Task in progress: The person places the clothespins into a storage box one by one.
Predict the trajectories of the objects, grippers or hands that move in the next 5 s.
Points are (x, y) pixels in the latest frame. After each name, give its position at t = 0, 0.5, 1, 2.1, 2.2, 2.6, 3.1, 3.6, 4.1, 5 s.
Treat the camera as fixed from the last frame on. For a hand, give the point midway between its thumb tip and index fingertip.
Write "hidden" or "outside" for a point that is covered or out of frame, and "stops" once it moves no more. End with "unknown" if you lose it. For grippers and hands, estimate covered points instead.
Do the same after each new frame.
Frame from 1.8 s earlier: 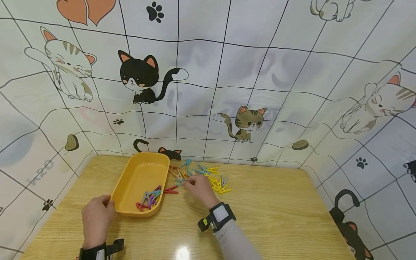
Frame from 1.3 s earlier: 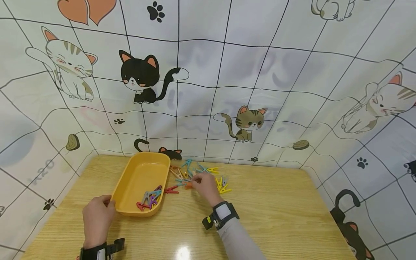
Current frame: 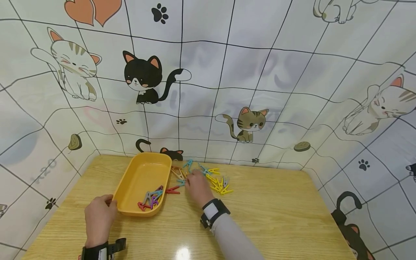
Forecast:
orange clothespin: hidden (188, 185) (178, 178) (160, 185) stops
red clothespin: (173, 190) (173, 190) (173, 190) (173, 190) (173, 190) (173, 190) (173, 190) (173, 190) (172, 191) (175, 176)
right hand: (190, 182) (192, 179) (187, 173) (169, 179) (169, 179) (180, 176) (187, 183) (183, 190) (181, 193) (182, 182)

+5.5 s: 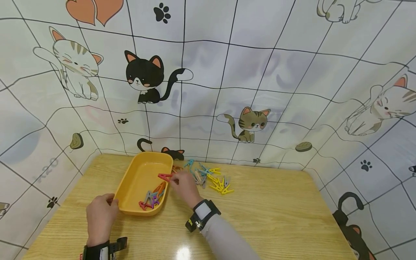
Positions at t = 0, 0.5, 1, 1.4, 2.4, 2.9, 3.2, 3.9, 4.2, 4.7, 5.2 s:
red clothespin: (165, 177) (160, 186) stops
gray clothespin: (203, 181) (203, 181) hidden hidden (201, 182) (193, 181) (187, 181) (174, 181) (162, 187) (154, 190) (151, 186)
right hand: (173, 181) (168, 184) (182, 180) (195, 178) (204, 183) (203, 179) (198, 177) (178, 176) (168, 179) (160, 181) (176, 178)

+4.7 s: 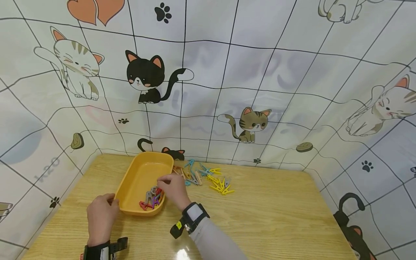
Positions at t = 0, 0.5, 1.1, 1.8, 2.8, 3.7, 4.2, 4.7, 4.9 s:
light blue clothespin: (183, 184) (183, 184) (183, 184) (179, 185) (178, 182) (175, 175) (167, 176) (164, 182) (164, 184)
right hand: (160, 181) (176, 178) (188, 180) (182, 186) (181, 184) (175, 168) (169, 170) stops

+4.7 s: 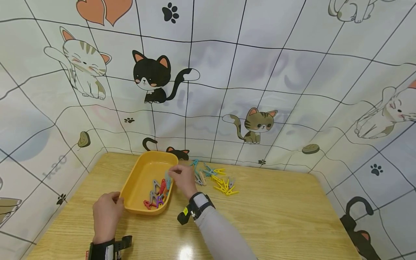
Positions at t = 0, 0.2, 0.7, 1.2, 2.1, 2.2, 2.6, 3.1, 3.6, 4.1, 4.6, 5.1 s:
beige clothespin: (203, 178) (203, 178) hidden hidden hidden hidden hidden hidden hidden hidden (205, 179) (194, 178)
right hand: (171, 171) (174, 172) (185, 173) (196, 173) (203, 174) (203, 175) (204, 177) (203, 177) (206, 178) (207, 176) (207, 175) (200, 175)

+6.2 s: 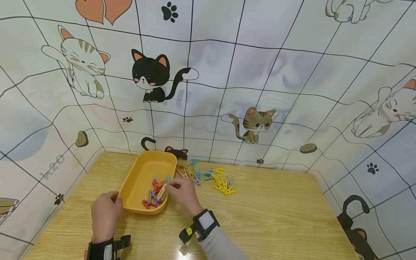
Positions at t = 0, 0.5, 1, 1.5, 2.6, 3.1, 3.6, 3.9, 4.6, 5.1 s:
yellow clothespin: (220, 187) (220, 187) (220, 187) hidden hidden hidden hidden hidden (213, 189) (205, 182)
right hand: (167, 187) (171, 185) (188, 181) (201, 179) (216, 183) (217, 187) (216, 187) (217, 187) (216, 184) (209, 178)

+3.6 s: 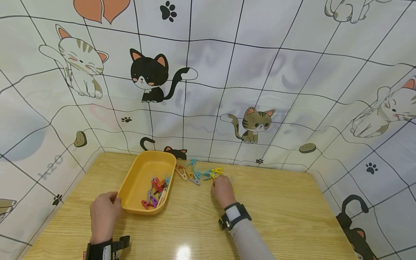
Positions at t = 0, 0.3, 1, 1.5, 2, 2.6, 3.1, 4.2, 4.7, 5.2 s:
yellow clothespin: hidden hidden (212, 189) (204, 182) (190, 180) (172, 184) (161, 188) (156, 194) stops
right hand: (216, 188) (216, 187) (215, 184) (209, 178) (196, 176) (179, 178) (168, 182) (188, 179) (206, 176) (222, 178)

